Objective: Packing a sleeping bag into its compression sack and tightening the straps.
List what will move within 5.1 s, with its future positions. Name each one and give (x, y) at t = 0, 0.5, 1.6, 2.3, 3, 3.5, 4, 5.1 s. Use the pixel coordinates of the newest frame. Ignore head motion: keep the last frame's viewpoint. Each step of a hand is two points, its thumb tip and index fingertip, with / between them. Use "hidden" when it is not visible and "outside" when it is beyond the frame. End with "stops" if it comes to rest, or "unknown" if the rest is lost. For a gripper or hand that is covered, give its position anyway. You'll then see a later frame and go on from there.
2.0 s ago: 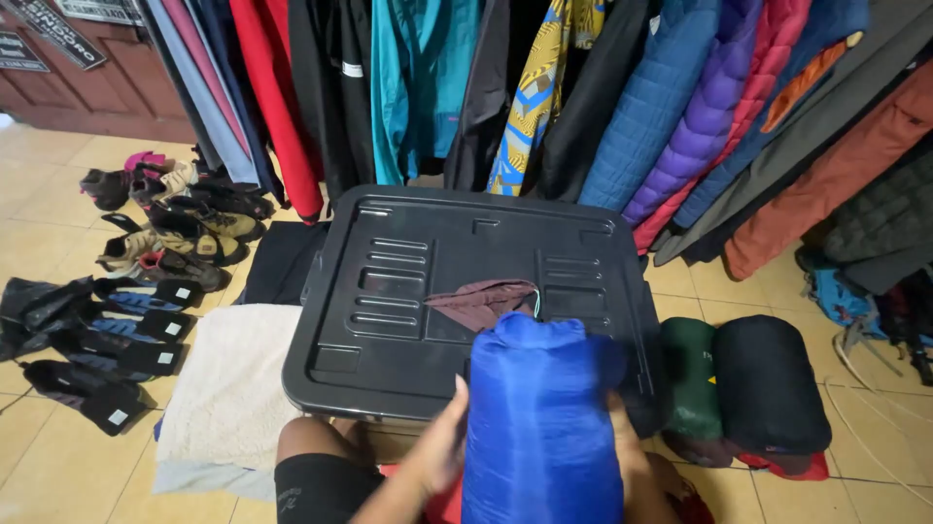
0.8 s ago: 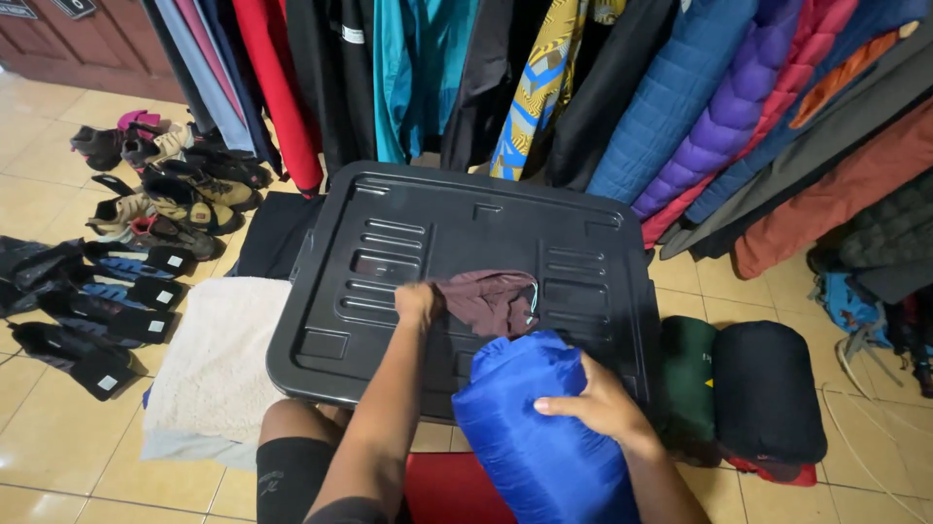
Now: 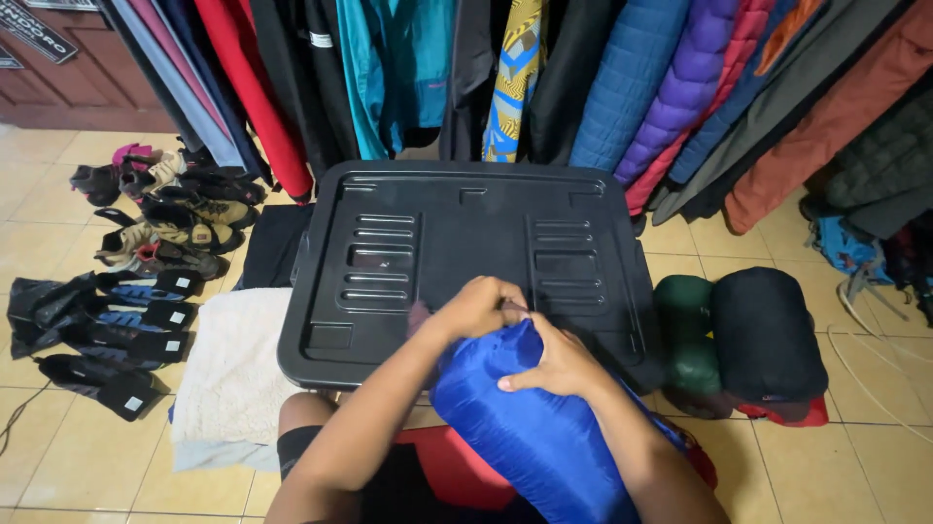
blue rolled sleeping bag: (536, 426) (533, 430) (568, 403) (560, 419) (563, 412) (560, 408) (558, 406) (563, 429)
mauve drawstring stuff sack: (503, 310) (485, 309) (497, 295) (520, 293) (513, 287) (507, 290) (509, 286) (502, 307)
left hand: (529, 317)/(531, 310) (451, 315)/(452, 307) (471, 332)/(466, 323) (509, 316)/(526, 293) (462, 361)/(457, 356) (472, 326)/(472, 305) (492, 308)/(490, 312) (512, 354)/(507, 357)
right hand: (498, 388)/(520, 309) (491, 394)/(509, 330) (552, 354)/(585, 278) (532, 368)/(548, 315) (541, 345)/(561, 314) (534, 346)/(559, 319) (528, 342)/(559, 320) (527, 345)/(548, 322)

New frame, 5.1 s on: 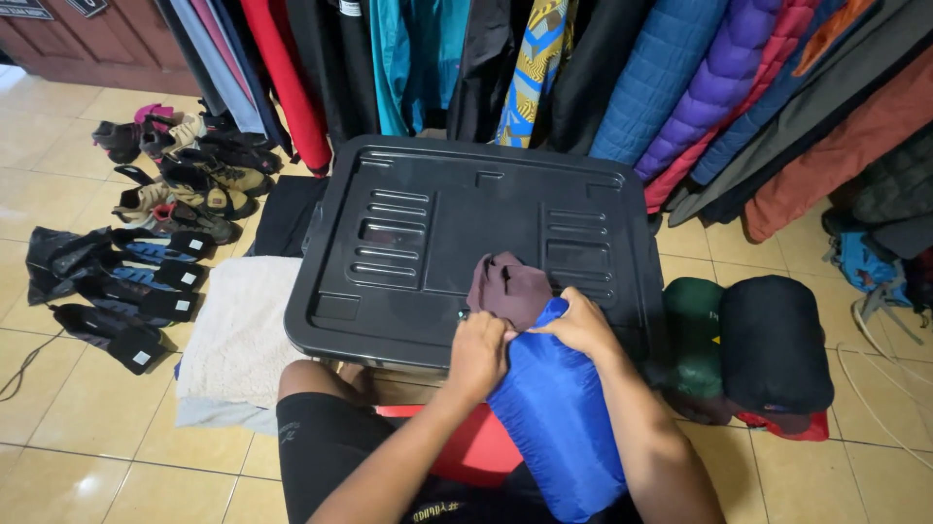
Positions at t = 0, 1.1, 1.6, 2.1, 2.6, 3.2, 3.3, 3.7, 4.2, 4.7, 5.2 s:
left hand: (515, 336)/(510, 340) (480, 328)/(482, 319) (472, 341)/(471, 325) (473, 381)/(470, 372) (473, 354)/(468, 340) (507, 390)/(504, 392) (500, 375)/(493, 375) (563, 307)/(562, 295) (559, 330)/(565, 320) (560, 342)/(566, 333) (478, 363)/(469, 345)
right hand: (531, 329)/(554, 309) (556, 322)/(575, 307) (554, 321)/(569, 312) (549, 323)/(565, 313) (568, 323)/(577, 308) (576, 318)/(591, 311) (572, 314)/(588, 307) (569, 311)/(583, 308) (573, 311)/(588, 306) (579, 324)/(577, 289) (551, 339)/(553, 306)

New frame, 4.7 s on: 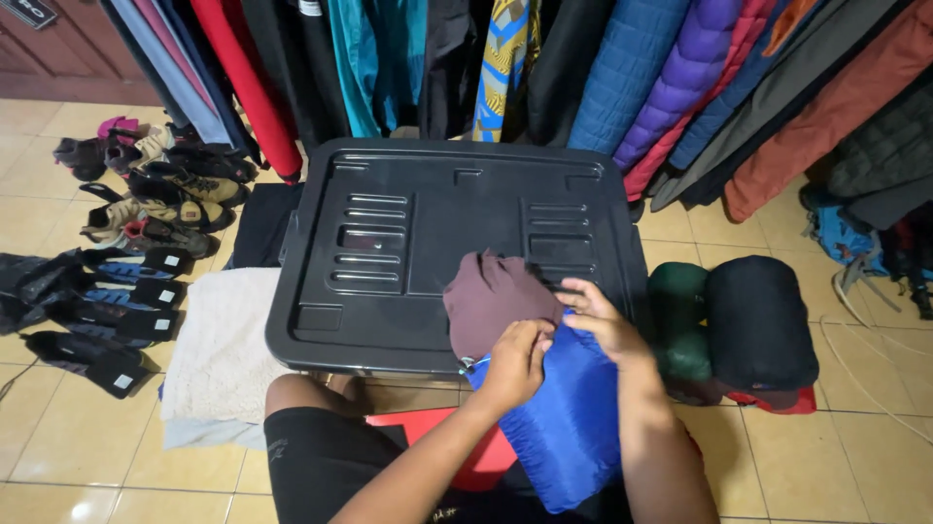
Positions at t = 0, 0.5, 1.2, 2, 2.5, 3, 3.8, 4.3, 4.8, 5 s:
blue rolled sleeping bag: (563, 405) (556, 399) (570, 395) (563, 402) (506, 382) (492, 388) (484, 399) (489, 378) (501, 334) (502, 335)
mauve drawstring stuff sack: (496, 300) (501, 292) (532, 283) (529, 286) (486, 260) (458, 271) (441, 282) (434, 275) (466, 239) (465, 237)
left hand: (549, 339)/(555, 330) (468, 364)/(458, 346) (502, 339)/(499, 338) (497, 338)/(492, 351) (484, 314)/(485, 306) (470, 318)/(469, 313) (468, 333)/(457, 340) (437, 326)/(438, 332) (442, 302)/(443, 305) (449, 286)/(442, 282)
right hand: (567, 318)/(564, 283) (539, 336)/(541, 302) (565, 328)/(567, 312) (566, 335)/(584, 312) (493, 315)/(527, 303) (474, 322)/(493, 307) (477, 327)/(491, 321) (499, 310)/(509, 297) (473, 314)/(473, 278) (475, 312)/(476, 275)

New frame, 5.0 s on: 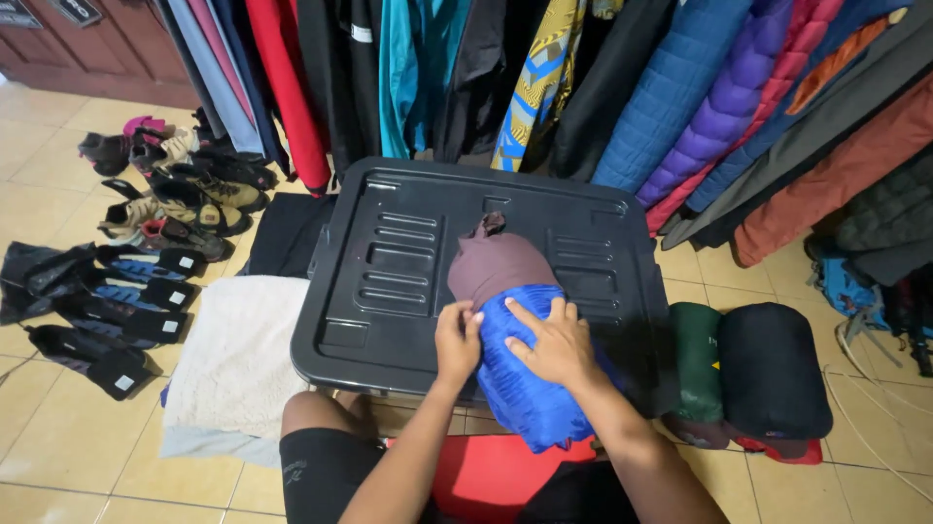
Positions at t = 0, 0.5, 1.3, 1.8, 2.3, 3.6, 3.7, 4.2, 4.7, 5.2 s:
blue rolled sleeping bag: (534, 367) (538, 373) (542, 388) (539, 395) (518, 370) (494, 388) (494, 389) (497, 387) (483, 380) (518, 374)
mauve drawstring stuff sack: (499, 266) (500, 269) (494, 284) (474, 301) (496, 266) (478, 280) (479, 280) (459, 285) (442, 277) (515, 265)
left hand: (479, 314)/(473, 309) (484, 310)/(487, 314) (525, 340)/(525, 332) (485, 368)/(482, 371) (482, 316)/(475, 312) (526, 302)/(523, 295) (526, 308)/(523, 302) (489, 326)/(490, 332) (456, 338)/(429, 342) (499, 306)/(483, 298)
right hand: (509, 342)/(510, 305) (508, 339)/(515, 311) (533, 355)/(540, 321) (549, 344)/(543, 329) (512, 346)/(522, 308) (498, 386)/(525, 342) (497, 384)/(518, 344) (523, 343)/(528, 318) (500, 338)/(504, 311) (506, 357)/(525, 313)

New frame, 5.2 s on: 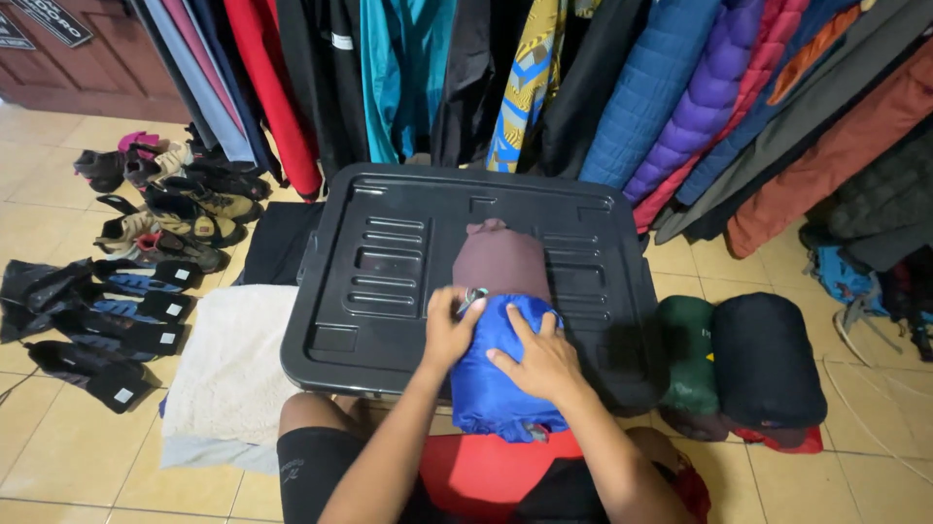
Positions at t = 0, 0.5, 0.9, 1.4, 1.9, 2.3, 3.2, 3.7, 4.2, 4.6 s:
blue rolled sleeping bag: (504, 371) (506, 376) (500, 386) (502, 388) (509, 394) (506, 396) (519, 375) (504, 392) (500, 385) (489, 391)
mauve drawstring stuff sack: (500, 263) (501, 261) (495, 271) (493, 270) (485, 277) (469, 288) (499, 267) (487, 278) (489, 275) (472, 280)
left hand: (485, 304)/(470, 297) (490, 308)/(494, 293) (491, 344)/(491, 327) (502, 324)/(492, 312) (513, 335)/(507, 331) (505, 355)/(491, 355) (493, 317)/(493, 316) (493, 354)/(475, 357) (491, 333)/(491, 333) (480, 347)/(482, 360)
right hand: (491, 355)/(510, 310) (490, 351)/(506, 314) (498, 350)/(509, 332) (511, 334)/(526, 318) (513, 338)/(539, 303) (513, 340)/(529, 316) (515, 327)/(534, 316) (506, 332)/(530, 315) (502, 343)/(538, 293) (503, 340)/(528, 313)

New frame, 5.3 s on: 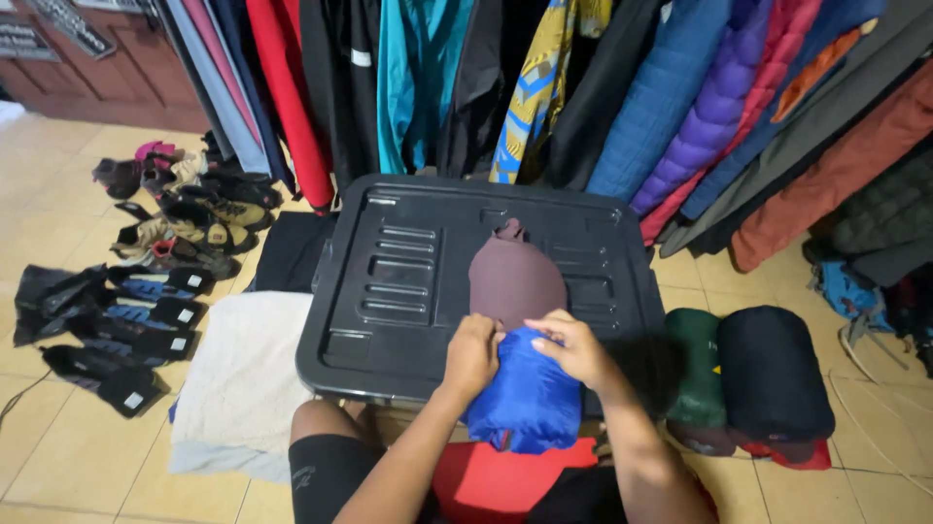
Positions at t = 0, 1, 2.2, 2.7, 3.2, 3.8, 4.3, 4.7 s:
blue rolled sleeping bag: (525, 393) (506, 417) (509, 400) (505, 416) (516, 403) (498, 416) (532, 389) (541, 401)
mauve drawstring stuff sack: (516, 279) (472, 304) (486, 285) (484, 301) (478, 298) (473, 302) (500, 288) (501, 292)
left hand: (503, 338)/(497, 336) (486, 390)/(468, 395) (494, 347)/(491, 340) (504, 368)/(500, 370) (511, 359)/(495, 355) (513, 350)/(513, 358) (493, 349)/(488, 354) (533, 337)/(524, 343)
right hand: (531, 346)/(525, 325) (520, 353)/(524, 325) (498, 349)/(531, 303) (511, 346)/(530, 310) (527, 363)/(528, 327) (530, 352)/(528, 335) (532, 347)/(548, 302) (531, 351)/(551, 304)

